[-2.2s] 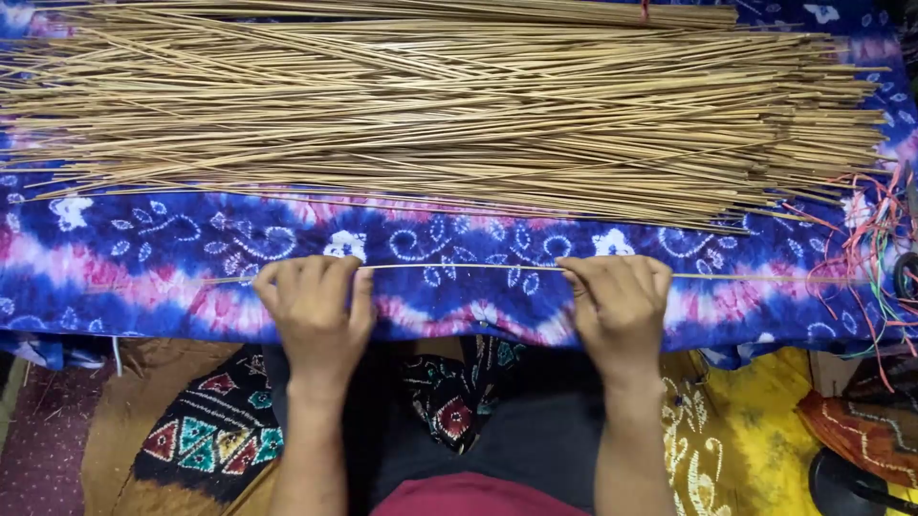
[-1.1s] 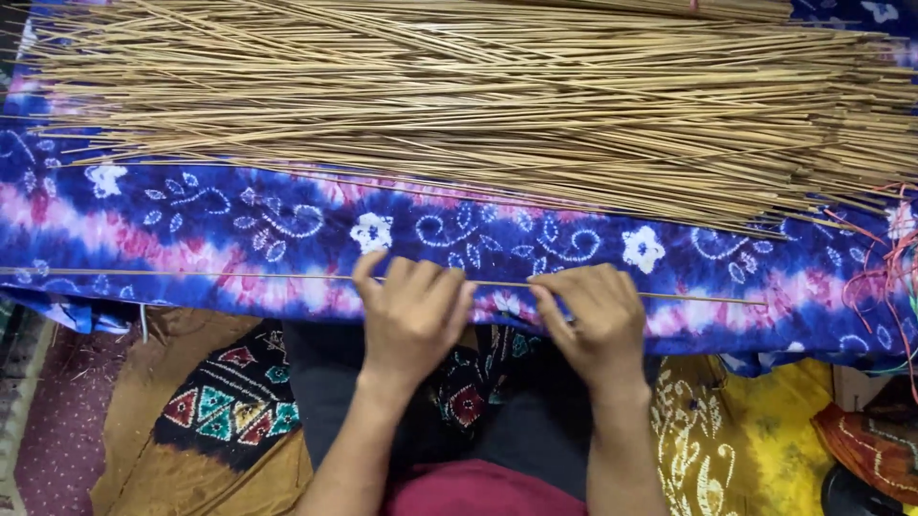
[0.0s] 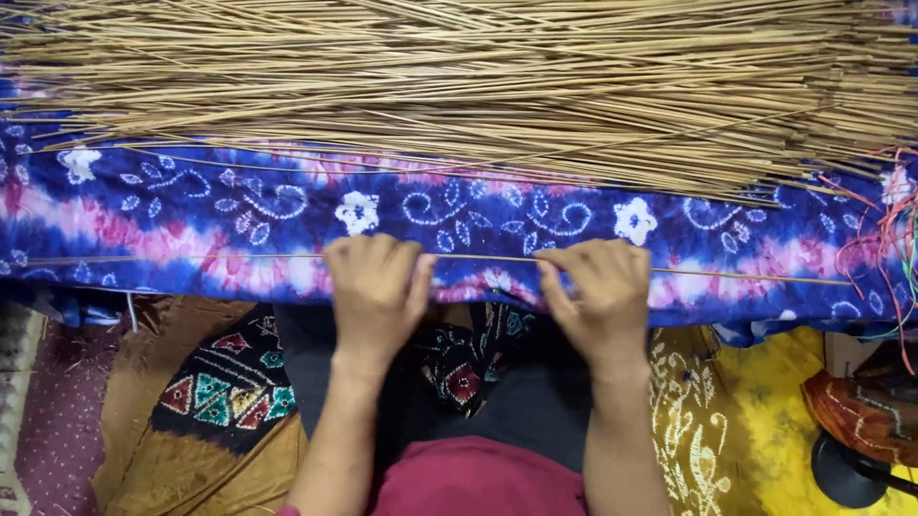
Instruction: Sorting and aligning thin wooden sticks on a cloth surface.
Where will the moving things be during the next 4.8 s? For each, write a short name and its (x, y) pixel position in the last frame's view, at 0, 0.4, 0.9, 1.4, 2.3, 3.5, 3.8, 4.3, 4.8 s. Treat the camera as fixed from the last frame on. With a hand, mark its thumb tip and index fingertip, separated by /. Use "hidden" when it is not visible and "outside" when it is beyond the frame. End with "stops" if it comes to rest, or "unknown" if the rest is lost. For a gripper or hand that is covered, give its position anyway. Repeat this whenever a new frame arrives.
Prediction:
thin wooden stick: (438, 257) (507, 258) (525, 266) (554, 264) (553, 258) (511, 270) (478, 267) (475, 259) (515, 265)
left hand: (433, 251)/(419, 251) (441, 253)/(431, 253) (441, 264)/(437, 262) (396, 257)/(386, 255) (399, 252)/(393, 255) (424, 268)/(410, 264) (431, 267)/(423, 267) (409, 256)/(397, 256) (408, 263)/(399, 264)
right hand: (546, 260)/(543, 258) (535, 259)/(532, 260) (533, 267)/(529, 266) (560, 265)/(557, 264) (564, 257)/(564, 259) (534, 273)/(535, 270) (530, 266)/(529, 254) (571, 262)/(572, 256) (559, 270)/(546, 263)

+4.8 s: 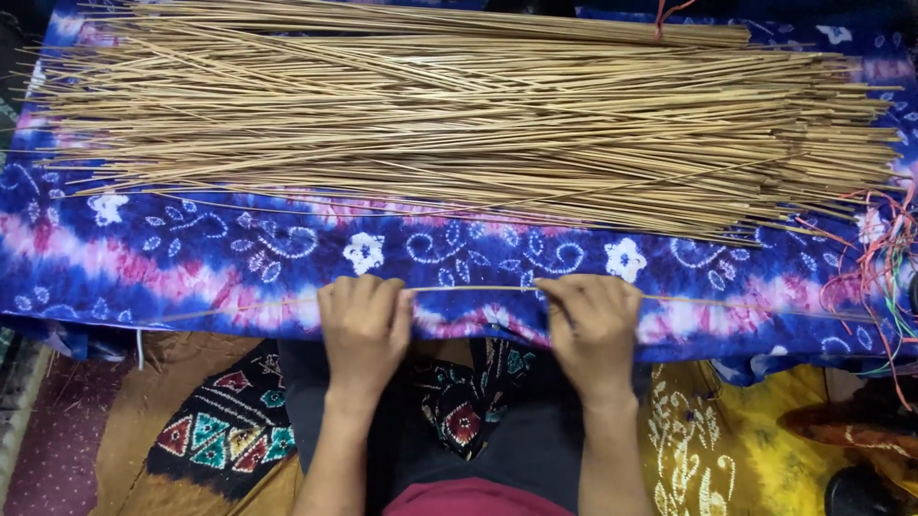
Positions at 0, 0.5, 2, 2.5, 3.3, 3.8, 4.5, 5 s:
thin wooden stick: (509, 288) (487, 292) (516, 282) (562, 288) (524, 288) (389, 297) (401, 292) (499, 293)
left hand: (408, 288)/(400, 288) (425, 291)/(407, 292) (374, 282)/(360, 277) (365, 284)/(352, 281) (386, 286)/(372, 284) (400, 293)/(391, 290) (380, 291)/(355, 286) (391, 287)/(383, 289)
right hand: (551, 292)/(538, 286) (530, 299)/(518, 288) (579, 286)/(575, 283) (567, 285)/(568, 284) (589, 291)/(589, 291) (554, 287)/(556, 289) (575, 295)/(578, 300) (568, 300)/(564, 296)

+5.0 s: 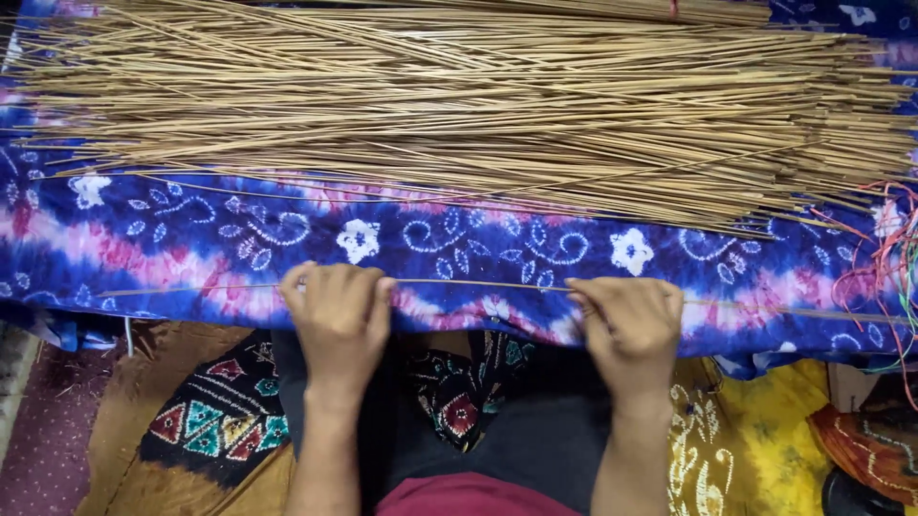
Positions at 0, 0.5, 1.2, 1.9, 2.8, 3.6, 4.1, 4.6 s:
thin wooden stick: (502, 284) (540, 282) (398, 293) (267, 277) (595, 292) (456, 287) (551, 284) (407, 300)
left hand: (390, 276)/(382, 277) (368, 274)/(356, 273) (454, 294)/(443, 292) (394, 278)/(393, 273) (372, 283)/(354, 282) (404, 285)/(388, 284) (363, 278)/(350, 278) (406, 298)/(394, 293)
right hand: (574, 292)/(570, 289) (586, 281)/(584, 281) (532, 296)/(536, 296) (553, 295)/(555, 282) (577, 292)/(580, 291) (569, 289)/(573, 290) (577, 286)/(581, 287) (498, 303)/(488, 301)

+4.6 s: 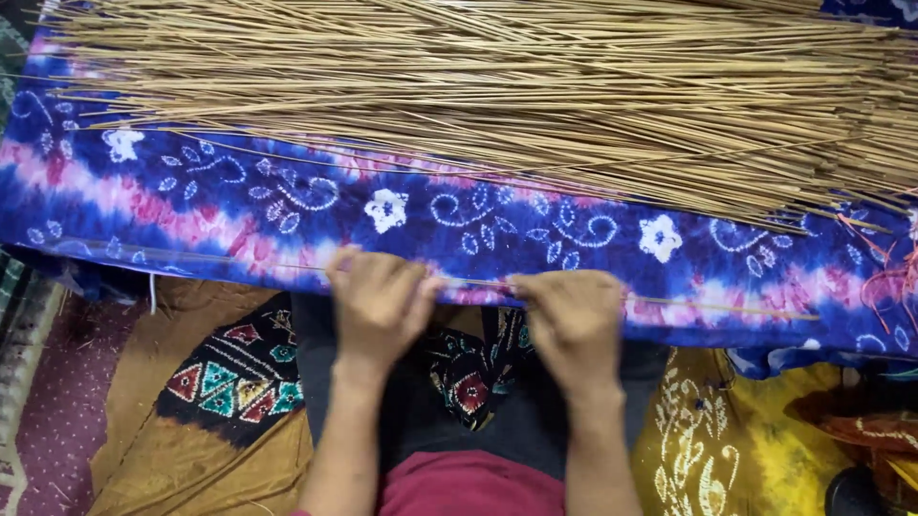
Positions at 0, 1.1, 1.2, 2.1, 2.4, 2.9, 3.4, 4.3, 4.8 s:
thin wooden stick: (438, 278) (504, 261) (480, 263) (516, 256) (532, 262) (404, 266) (431, 240) (467, 261) (321, 250)
left hand: (437, 277)/(425, 271) (405, 251)/(392, 247) (419, 255)/(411, 256) (414, 246)/(403, 246) (426, 255)/(410, 252) (463, 272)/(445, 264) (404, 240)/(388, 238) (497, 259)/(478, 259) (459, 254)/(451, 251)
right hand: (527, 288)/(518, 285) (633, 281)/(638, 280) (618, 282)/(616, 284) (622, 271)/(626, 277) (636, 268)/(644, 273) (597, 288)/(604, 285) (688, 274)/(692, 275) (564, 261)/(567, 262) (610, 271)/(611, 266)

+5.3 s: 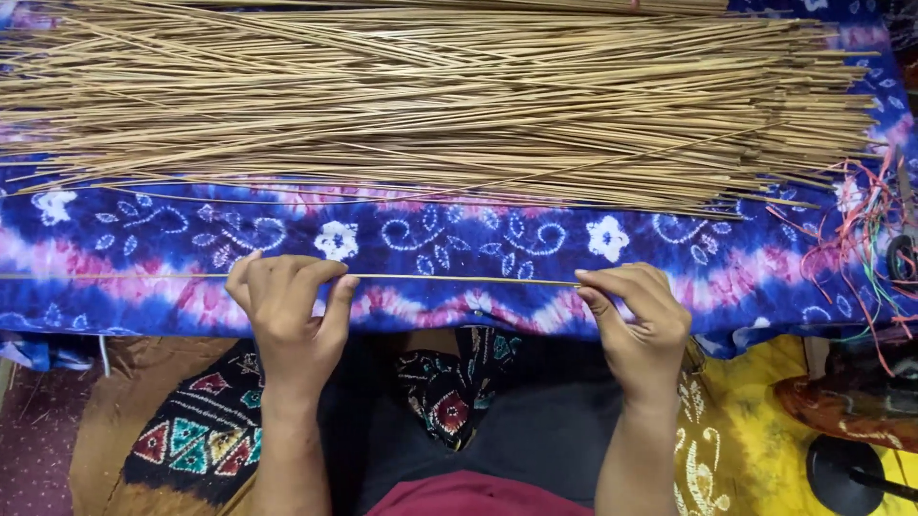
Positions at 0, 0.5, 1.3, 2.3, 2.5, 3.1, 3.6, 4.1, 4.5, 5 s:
thin wooden stick: (222, 275) (220, 289) (222, 294) (222, 296) (222, 293) (232, 290) (252, 288) (374, 294) (367, 278) (338, 260)
left hand: (357, 269)/(348, 269) (374, 272)/(365, 279) (390, 273)/(380, 281) (397, 273)/(384, 281) (388, 272)/(374, 278) (385, 272)/(372, 278) (409, 278)/(394, 281) (434, 292)/(422, 293) (380, 273)/(368, 275) (374, 260)/(363, 257)
right hand: (576, 284)/(578, 278) (569, 284)/(575, 281) (585, 279)/(584, 278) (605, 282)/(586, 275) (615, 289)/(590, 275) (592, 287)/(580, 283) (546, 288)/(544, 281) (513, 296)/(500, 291) (568, 270)/(564, 269) (586, 264)/(586, 262)

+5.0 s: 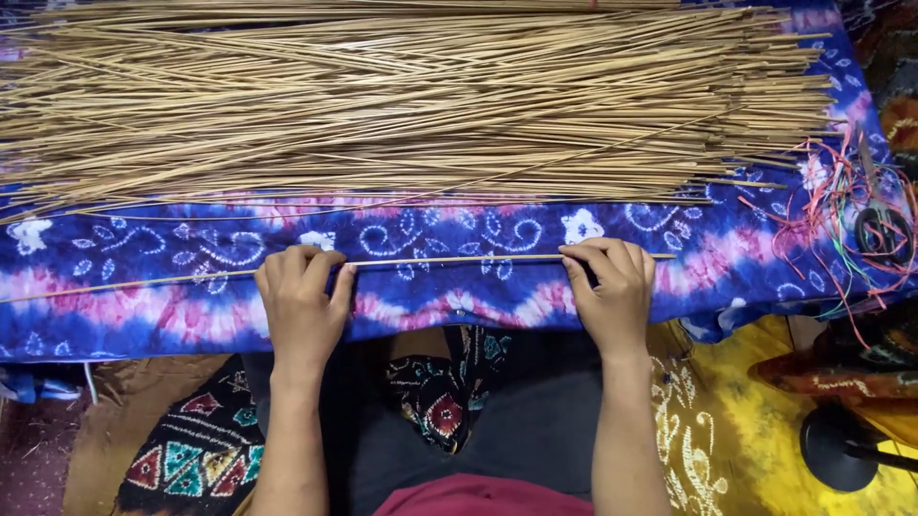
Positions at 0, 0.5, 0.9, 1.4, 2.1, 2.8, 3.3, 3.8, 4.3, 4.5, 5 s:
thin wooden stick: hidden hidden (396, 210) (396, 210) (379, 220) (371, 273) (394, 295) (404, 295) (409, 284) (404, 298) (401, 283)
left hand: (354, 265)/(343, 263) (360, 255)/(345, 250) (374, 224)/(368, 211) (376, 222)/(369, 214) (377, 224)/(368, 219) (353, 266)/(355, 266) (385, 294)/(381, 300) (403, 299)/(393, 300) (333, 293)/(320, 298) (381, 298)/(372, 308) (369, 286)/(361, 289)
right hand: (562, 258)/(561, 255) (559, 259)/(559, 251) (562, 250)/(554, 240) (548, 254)/(543, 243) (547, 257)/(544, 240) (541, 259)/(540, 260) (509, 285)/(504, 281) (523, 282)/(518, 281) (567, 271)/(558, 273) (521, 285)/(513, 284) (559, 268)/(554, 269)

